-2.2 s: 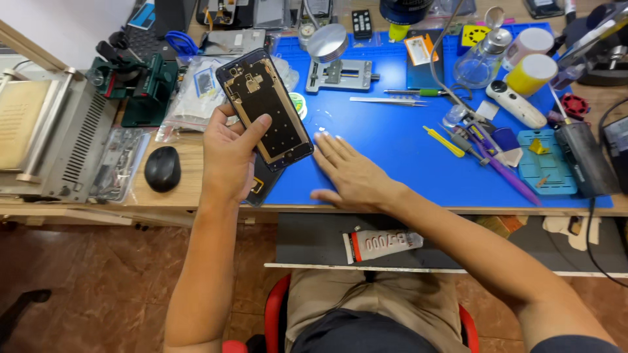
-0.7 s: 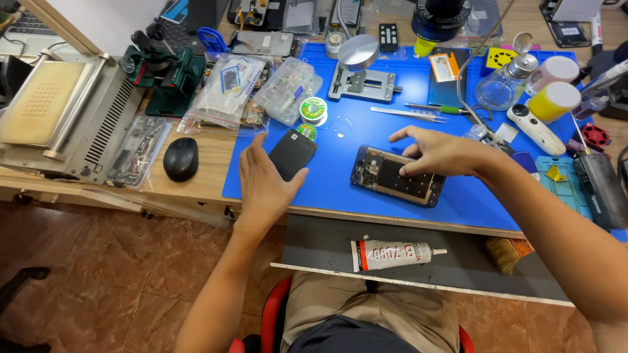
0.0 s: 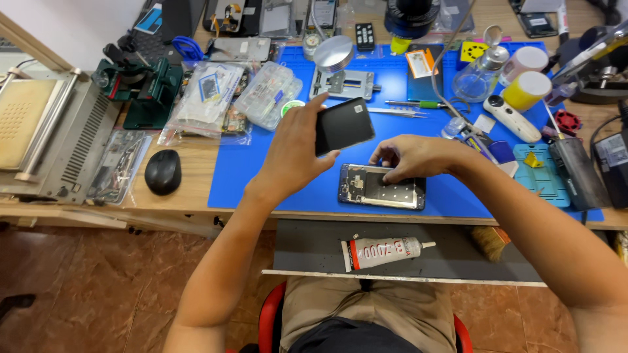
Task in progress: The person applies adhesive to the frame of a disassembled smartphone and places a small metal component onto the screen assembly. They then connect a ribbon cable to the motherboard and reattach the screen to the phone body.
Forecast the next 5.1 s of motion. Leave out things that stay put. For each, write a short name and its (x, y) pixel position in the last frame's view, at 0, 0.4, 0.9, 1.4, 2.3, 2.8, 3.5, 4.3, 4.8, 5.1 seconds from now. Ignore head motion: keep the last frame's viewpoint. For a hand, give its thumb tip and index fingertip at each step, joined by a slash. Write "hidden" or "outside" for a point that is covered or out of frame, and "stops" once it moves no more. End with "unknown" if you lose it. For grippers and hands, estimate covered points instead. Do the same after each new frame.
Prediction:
opened smartphone body: (383, 187) (379, 190) (377, 187) (369, 156) stops
phone back cover with ribbon cable: (339, 127) (325, 133) (341, 142) (360, 197) (357, 185) (354, 181) (378, 146) (373, 122) (363, 108) (363, 110)
left hand: (333, 155)/(324, 96) (317, 165)/(310, 107) (329, 175)/(325, 113) (348, 232)/(358, 176) (342, 215)/(341, 201) (340, 193)/(339, 193) (316, 162)/(316, 151) (334, 142)/(335, 104) (337, 125)/(335, 117) (338, 127)/(335, 119)
right hand: (384, 183)/(376, 167) (398, 192)/(398, 186) (381, 198)/(385, 183) (391, 160)/(396, 143) (370, 187)/(363, 179) (384, 213)/(384, 206) (412, 132)/(399, 137) (389, 135)/(379, 138) (397, 106)/(404, 92) (363, 141)/(364, 115)

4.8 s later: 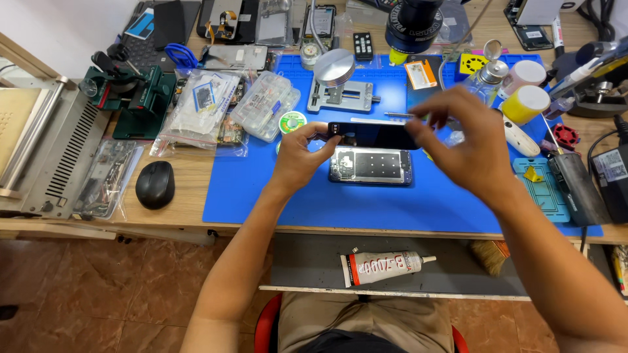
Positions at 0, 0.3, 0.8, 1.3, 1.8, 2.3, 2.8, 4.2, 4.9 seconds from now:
phone back cover with ribbon cable: (377, 135) (377, 133) (378, 137) (373, 143) (372, 142) (370, 146) stops
left hand: (339, 139)/(337, 131) (340, 140)/(337, 132) (340, 141)/(340, 136) (338, 145)/(338, 140) (337, 146)/(338, 141) (335, 149)/(335, 142) stops
right hand: (404, 123)/(411, 110) (366, 156)/(368, 130) (354, 160)/(355, 160) (358, 170)/(355, 172) (356, 172)/(354, 170) (357, 178)/(356, 175) (352, 181)/(349, 179) (354, 179)/(352, 180) (355, 183)/(356, 185)

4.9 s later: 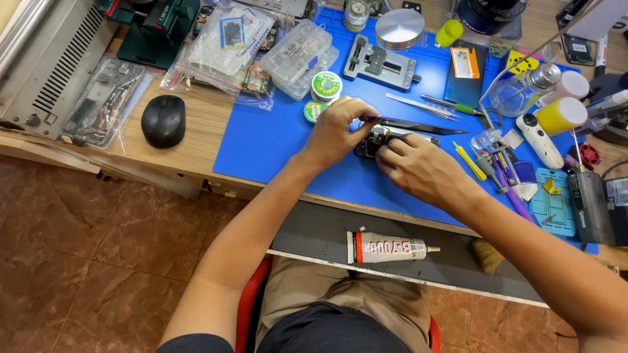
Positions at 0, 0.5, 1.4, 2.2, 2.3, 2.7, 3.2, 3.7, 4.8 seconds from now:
phone back cover with ribbon cable: (414, 126) (411, 125) (396, 168) (394, 178) (394, 180) (392, 183) stops
tiny metal bracket: hidden hidden (365, 117) (365, 117) (365, 117) (365, 117) (370, 118) (394, 133) (402, 141)
left hand: (377, 121)/(376, 117) (377, 119)/(379, 115) (342, 138)/(370, 124) (354, 124)/(366, 117) (356, 124)/(367, 117) (354, 115)/(356, 114) (368, 114)/(363, 114) (390, 131)/(388, 138) (398, 145)/(398, 139)
right hand: (388, 162)/(387, 164) (437, 146)/(422, 139) (418, 185)/(423, 145) (425, 195)/(418, 181) (424, 198)/(417, 184) (420, 200)/(414, 189) (415, 204)/(412, 193) (429, 165)/(431, 157) (405, 141)/(403, 141)

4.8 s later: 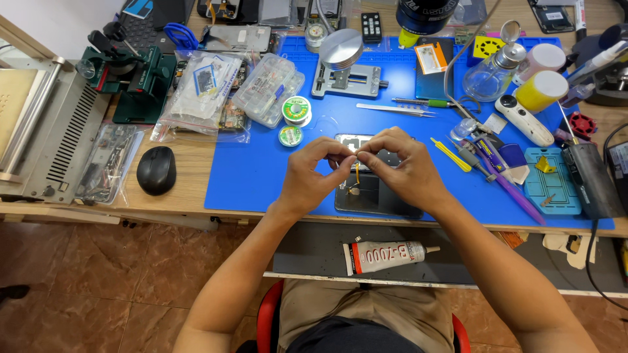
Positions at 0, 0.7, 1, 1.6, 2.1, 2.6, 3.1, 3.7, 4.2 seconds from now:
left hand: (355, 159)/(352, 153) (353, 159)/(350, 160) (354, 159)/(350, 161) (353, 161)/(353, 162) (356, 165)/(353, 162) (357, 162)/(353, 164) (346, 163)/(350, 164) (334, 149)/(340, 155) (297, 139)/(308, 132)
right hand: (361, 154)/(360, 154) (447, 140)/(442, 134) (447, 139)/(444, 136) (450, 138)/(445, 133) (447, 139)/(442, 135) (446, 139)/(441, 135) (459, 134)/(455, 125) (473, 134)/(472, 123) (435, 139)/(432, 133)

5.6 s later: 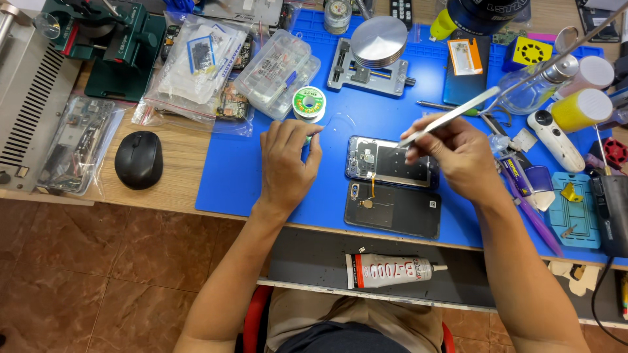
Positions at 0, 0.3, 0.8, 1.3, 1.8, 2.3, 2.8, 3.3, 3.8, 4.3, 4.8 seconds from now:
silver tweezers: (448, 117) (421, 139) (416, 141) (413, 144) (416, 144) (413, 131) (412, 136) stops
grey precision screwdriver: (495, 180) (495, 180) (495, 180) (495, 180) (495, 180) (495, 180) (495, 180) (495, 180) (495, 174) (451, 159) (416, 153)
left hand: (314, 134)/(321, 131) (315, 135)/(322, 132) (316, 135)/(323, 132) (315, 135)/(322, 133) (316, 136)/(322, 134) (338, 131)/(334, 128) (387, 111)/(381, 113) (436, 93)/(437, 91) (374, 124)/(376, 128) (375, 132)/(383, 139) (369, 129)/(376, 139)
right hand: (421, 136)/(416, 125) (394, 156)/(397, 148) (388, 158)/(393, 153) (386, 161)/(390, 155) (389, 160)/(393, 154) (425, 136)/(430, 125) (493, 120)/(490, 111) (413, 184)/(345, 172) (513, 182)/(519, 182) (470, 180)/(470, 165) (423, 167)/(423, 151)

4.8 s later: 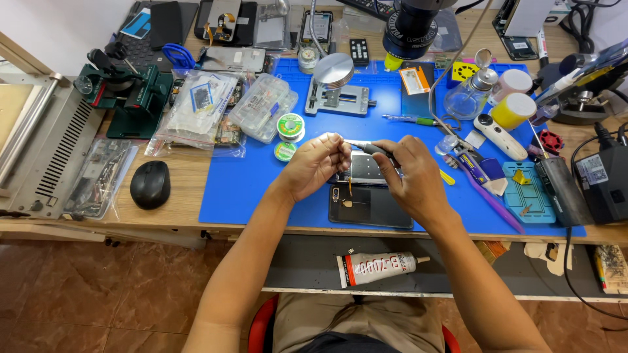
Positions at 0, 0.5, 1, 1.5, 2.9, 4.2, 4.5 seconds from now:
grey precision screwdriver: (377, 151) (373, 151) (363, 151) (353, 158) hidden hidden (378, 110)
left hand: (336, 135)/(343, 143) (337, 135)/(344, 141) (335, 170)/(342, 169) (329, 181)/(340, 182) (307, 161)/(328, 147) stops
right hand: (376, 154)/(376, 143) (370, 154)/(371, 144) (360, 154)/(357, 150) (348, 166)/(350, 161) (352, 163)/(350, 150) (350, 173)/(352, 164) (380, 113)/(382, 109)

